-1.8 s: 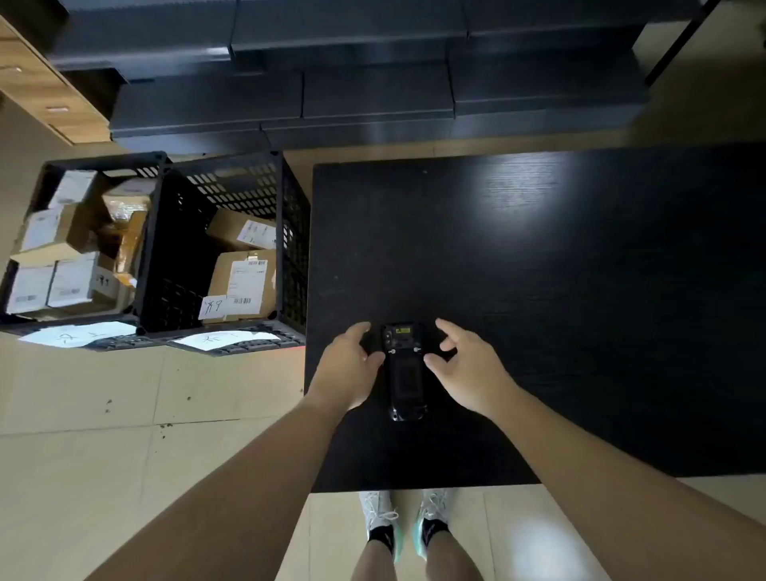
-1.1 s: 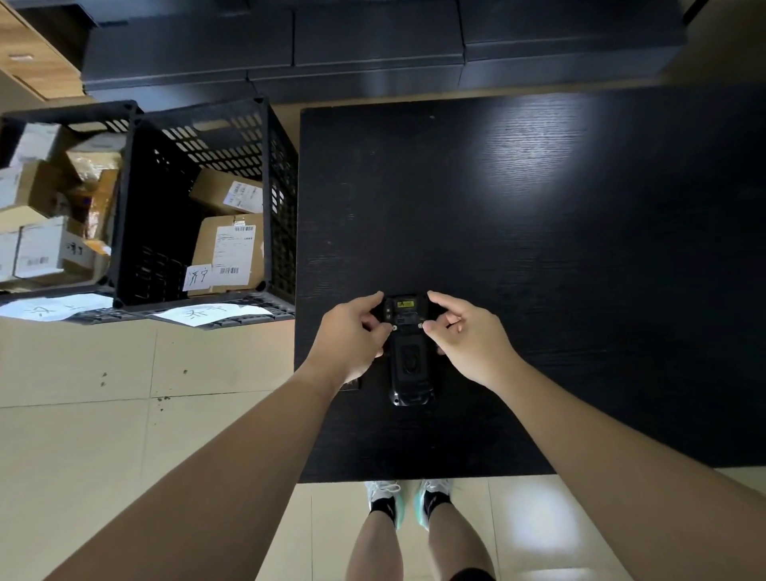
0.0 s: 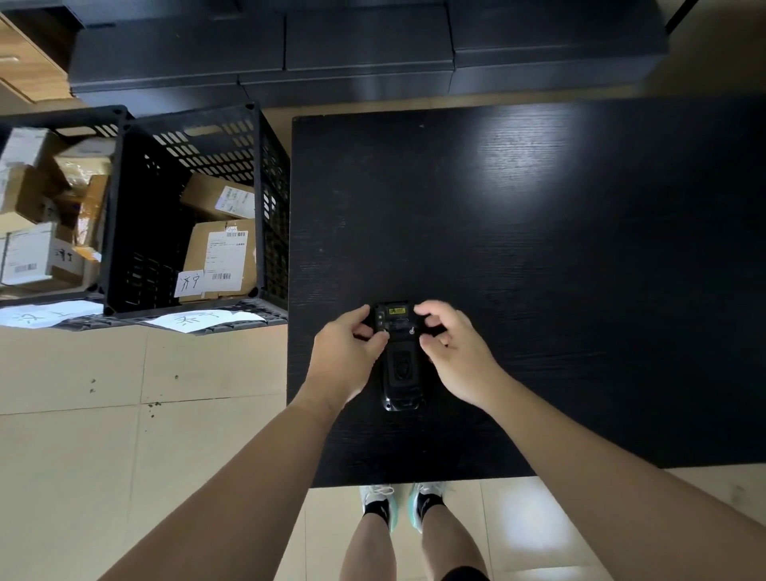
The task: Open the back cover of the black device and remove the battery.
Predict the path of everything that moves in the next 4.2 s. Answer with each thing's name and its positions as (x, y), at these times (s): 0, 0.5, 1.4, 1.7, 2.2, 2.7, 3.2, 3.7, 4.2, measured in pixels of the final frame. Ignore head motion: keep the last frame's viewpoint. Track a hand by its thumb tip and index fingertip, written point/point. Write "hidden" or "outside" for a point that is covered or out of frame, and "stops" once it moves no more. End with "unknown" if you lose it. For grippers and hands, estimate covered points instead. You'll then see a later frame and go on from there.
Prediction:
black back cover: (403, 365) (402, 361) (402, 363) (402, 361) (409, 353) (497, 357) (504, 354) (503, 354) (507, 362)
left hand: (383, 331)/(364, 304) (387, 366)/(378, 331) (390, 372)/(382, 338) (389, 369)/(378, 335) (395, 359)/(384, 326) (479, 362)/(471, 331) (491, 361)/(477, 330) (484, 366)/(470, 333) (382, 398)/(378, 363)
right hand: (424, 335)/(413, 307) (424, 362)/(397, 331) (407, 376)/(416, 324) (408, 373)/(419, 321) (420, 365)/(431, 312) (497, 363)/(516, 320) (507, 359)/(527, 321) (506, 358)/(530, 321) (417, 394)/(421, 357)

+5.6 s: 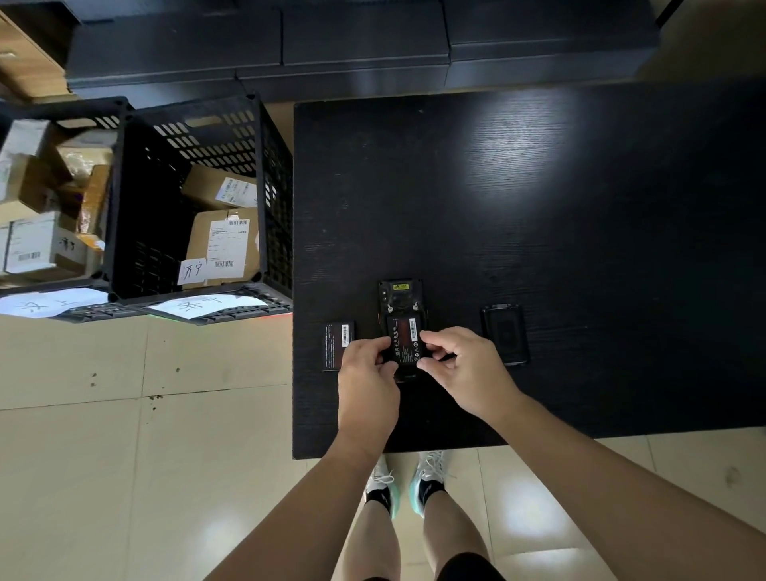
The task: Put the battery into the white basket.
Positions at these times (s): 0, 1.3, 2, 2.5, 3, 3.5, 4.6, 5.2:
black battery with red label: (406, 340) (406, 338) (403, 337) (408, 319) (572, 260) outside outside outside
left hand: (385, 363)/(386, 337) (387, 359)/(385, 340) (390, 352)/(387, 342) (389, 337)/(387, 322) (543, 276)/(551, 245) outside outside outside
right hand: (422, 362)/(422, 332) (434, 358)/(429, 335) (420, 350)/(420, 333) (422, 336)/(428, 318) (582, 294)/(601, 263) outside outside outside

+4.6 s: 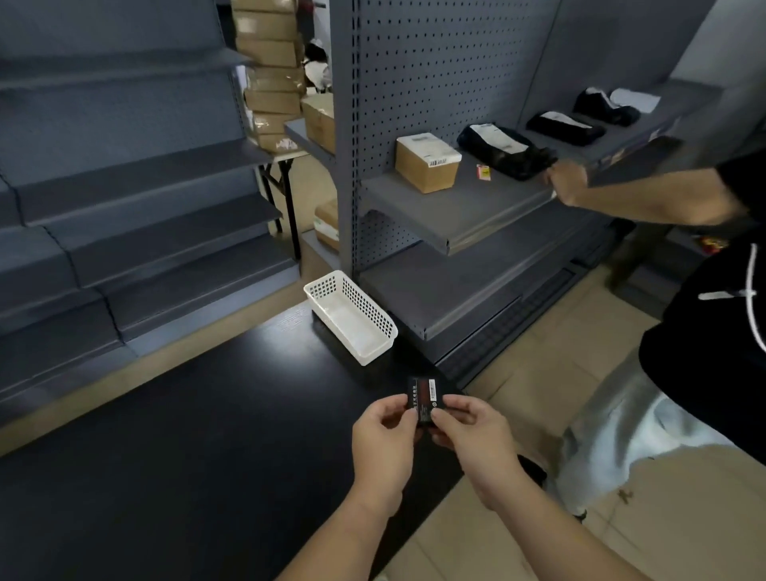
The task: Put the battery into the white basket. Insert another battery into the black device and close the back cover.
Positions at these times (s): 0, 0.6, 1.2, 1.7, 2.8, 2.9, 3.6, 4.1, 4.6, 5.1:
black battery with red label: (424, 400) (375, 324) (363, 324) (370, 313) hidden hidden hidden hidden hidden hidden
left hand: (413, 413)/(411, 397) (371, 334)/(370, 324) (369, 329)/(379, 320) (374, 314)/(364, 309) outside outside unknown
right hand: (435, 413)/(441, 398) (384, 332)/(384, 323) (372, 332)/(369, 329) (389, 308)/(385, 293) outside outside outside outside outside outside

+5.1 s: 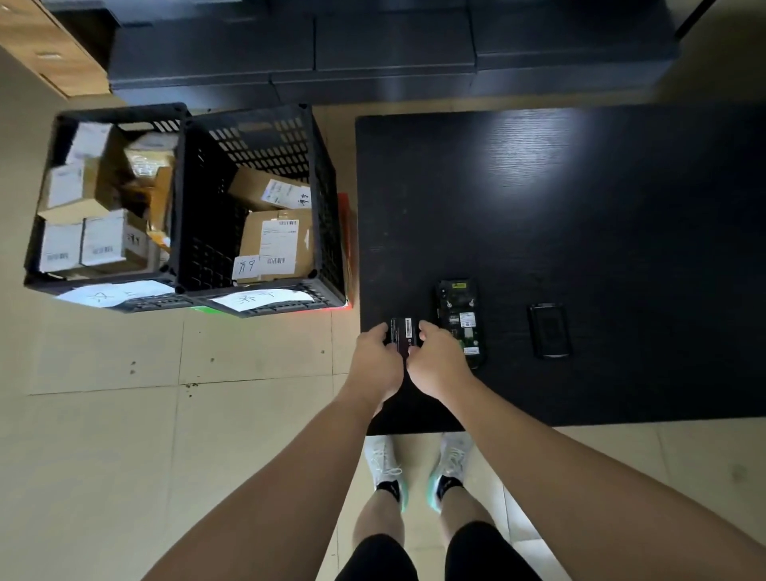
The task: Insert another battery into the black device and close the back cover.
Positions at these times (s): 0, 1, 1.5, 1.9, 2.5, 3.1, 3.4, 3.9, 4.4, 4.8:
black battery with red label: (403, 335) (419, 327) (466, 334) stops
left hand: (385, 348)/(404, 342) (403, 336)/(403, 318) (456, 340)/(451, 325) (452, 338)/(448, 323) (454, 342)/(450, 330) (452, 334)/(449, 324) (453, 335)/(452, 325) (456, 343)/(439, 326) (455, 345)/(441, 329) (506, 343)/(511, 324)
right hand: (416, 349)/(414, 338) (431, 332)/(433, 311) (482, 343)/(484, 324) (479, 342)/(479, 324) (477, 345)/(478, 331) (478, 339)/(478, 324) (477, 348)/(478, 325) (476, 346)/(484, 324) (472, 346)/(481, 328) (549, 336)/(553, 321)

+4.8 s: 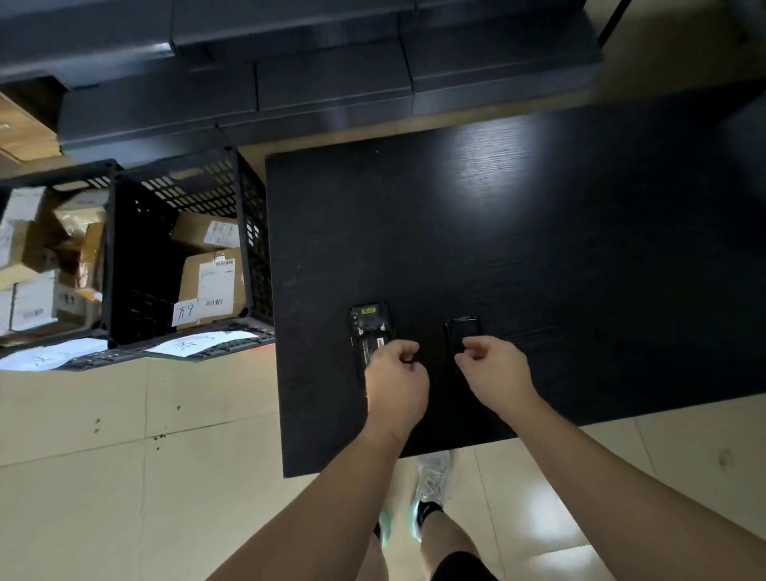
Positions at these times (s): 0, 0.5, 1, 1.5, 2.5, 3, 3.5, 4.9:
black back cover: (464, 339) (468, 345) (466, 343) (421, 339) (375, 353) stops
left hand: (410, 366)/(416, 345) (451, 362)/(447, 342) (448, 360)/(437, 343) (405, 344)/(396, 331) (361, 357)/(354, 348) (363, 363)/(356, 354) (364, 360)/(355, 351) (366, 362)/(362, 326)
right hand: (459, 353)/(465, 336) (482, 357)/(490, 335) (479, 350)/(488, 339) (432, 351)/(441, 336) (385, 362)/(392, 347) (385, 365)/(391, 353) (386, 363)/(394, 348) (386, 364)/(380, 322)

